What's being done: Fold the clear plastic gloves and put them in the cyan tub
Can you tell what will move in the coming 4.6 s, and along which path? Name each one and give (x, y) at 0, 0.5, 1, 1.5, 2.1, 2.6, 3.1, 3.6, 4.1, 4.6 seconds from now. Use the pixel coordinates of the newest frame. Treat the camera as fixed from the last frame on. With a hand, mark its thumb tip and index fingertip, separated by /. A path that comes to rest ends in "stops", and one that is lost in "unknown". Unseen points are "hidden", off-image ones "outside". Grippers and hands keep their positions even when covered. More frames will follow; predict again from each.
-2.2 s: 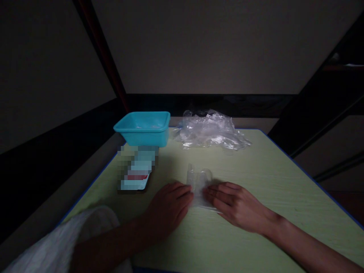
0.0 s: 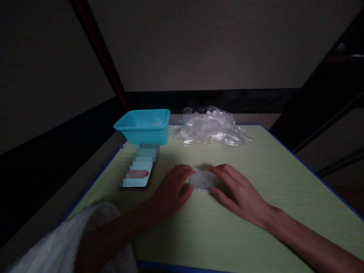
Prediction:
folded clear plastic glove: (202, 180) (202, 180) (202, 180) (204, 180) (203, 178) (203, 178) (202, 179) (206, 195) (205, 190) (203, 188)
left hand: (190, 186)/(197, 175) (202, 211)/(205, 181) (203, 215)/(205, 181) (202, 218)/(205, 181) (200, 217)/(201, 181) (198, 207)/(201, 178) (194, 189)/(202, 179) (199, 186)/(198, 197) (200, 181)/(199, 192) (197, 180)/(196, 189)
right hand: (213, 188)/(206, 174) (206, 216)/(199, 179) (213, 217)/(200, 181) (223, 215)/(204, 192) (208, 192)/(203, 191) (208, 188)/(205, 190) (209, 186)/(204, 190) (207, 194)/(210, 175) (211, 179)/(213, 170) (211, 184)/(205, 176)

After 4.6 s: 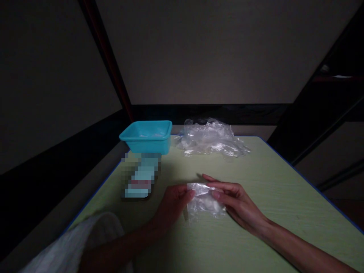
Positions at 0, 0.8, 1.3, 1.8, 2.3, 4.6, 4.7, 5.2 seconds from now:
folded clear plastic glove: (204, 199) (205, 198) (206, 189) (189, 170) (193, 172) hidden (200, 139) (185, 162)
cyan plastic tub: (147, 136) (147, 136) (147, 136) (147, 136) (147, 136) (176, 152) (180, 154) (180, 154)
left hand: (197, 191)/(197, 200) (197, 194)/(195, 172) (196, 198)/(199, 181) (185, 181)/(181, 164) (188, 186)/(183, 163) (164, 163)/(168, 161) (167, 164)/(171, 163) (170, 165)/(173, 161)
right hand: (211, 195)/(205, 186) (208, 198)/(202, 178) (220, 190)/(214, 174) (193, 188)/(197, 163) (188, 181)/(194, 165) unknown

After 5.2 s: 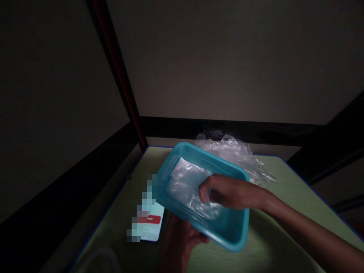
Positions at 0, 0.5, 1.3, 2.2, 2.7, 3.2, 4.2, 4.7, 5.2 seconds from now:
folded clear plastic glove: (206, 202) (202, 198) (202, 199) (201, 199) (201, 198) (200, 198) (200, 193) stops
cyan plastic tub: (202, 195) (201, 194) (202, 193) hidden hidden (203, 194) (201, 191) (198, 188) (199, 188)
right hand: (215, 198)/(203, 205) (214, 195)/(203, 196) (208, 197)/(197, 199) (209, 201)/(201, 199) (207, 197)/(200, 199) (205, 201)/(199, 202) (216, 205)/(201, 214) (220, 204)/(200, 212) (209, 191)/(197, 189)

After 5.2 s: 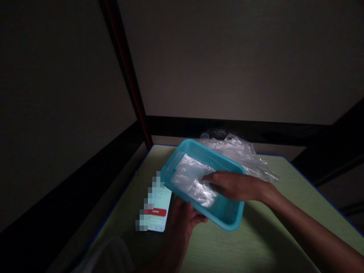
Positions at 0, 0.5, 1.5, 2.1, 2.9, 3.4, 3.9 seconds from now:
folded clear plastic glove: (205, 190) (205, 190) (191, 164) (170, 152) (173, 152) stops
cyan plastic tub: (203, 183) (203, 184) (181, 159) (158, 150) (161, 153) stops
right hand: (213, 187)/(201, 185) (213, 182)/(201, 181) (236, 158)/(230, 146) (229, 175)/(222, 170) (235, 191)/(222, 176) (225, 173)/(221, 161) (224, 169)/(220, 154)

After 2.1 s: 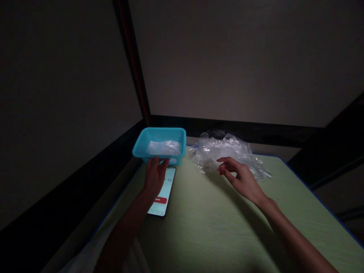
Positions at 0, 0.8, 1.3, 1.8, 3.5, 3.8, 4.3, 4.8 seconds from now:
clear plastic glove: hidden hidden hidden hidden (219, 233) (225, 230) (221, 221) (213, 205)
left hand: (160, 153)/(157, 155) (164, 156)/(159, 157) (162, 161)/(163, 156) (173, 168)/(175, 162) (205, 198)/(210, 228) (218, 224)/(213, 215) (211, 200)/(204, 215) (200, 192)/(207, 212)
right hand: (222, 168)/(216, 164) (229, 185)/(218, 172) (221, 169)/(218, 159) (219, 165)/(217, 151) (230, 201)/(227, 197) (239, 194)/(236, 191) (243, 192)/(231, 182) (237, 194)/(231, 181)

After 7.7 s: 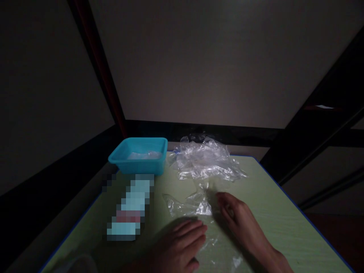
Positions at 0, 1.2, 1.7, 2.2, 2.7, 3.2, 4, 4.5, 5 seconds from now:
clear plastic glove: (204, 224) (203, 234) (204, 241) (207, 239) (208, 240) (207, 240) (204, 245) (202, 243) (202, 242)
left hand: (195, 263)/(212, 245) (193, 268)/(197, 218) (193, 271)/(192, 210) outside/(192, 210) (194, 272)/(190, 210) outside outside outside outside
right hand: (220, 205)/(212, 201) (207, 227)/(205, 190) (215, 222)/(209, 192) (226, 209)/(223, 190) (244, 200)/(239, 190) (199, 243)/(185, 249) (189, 233)/(179, 207) (188, 218)/(180, 195) (190, 200)/(181, 189)

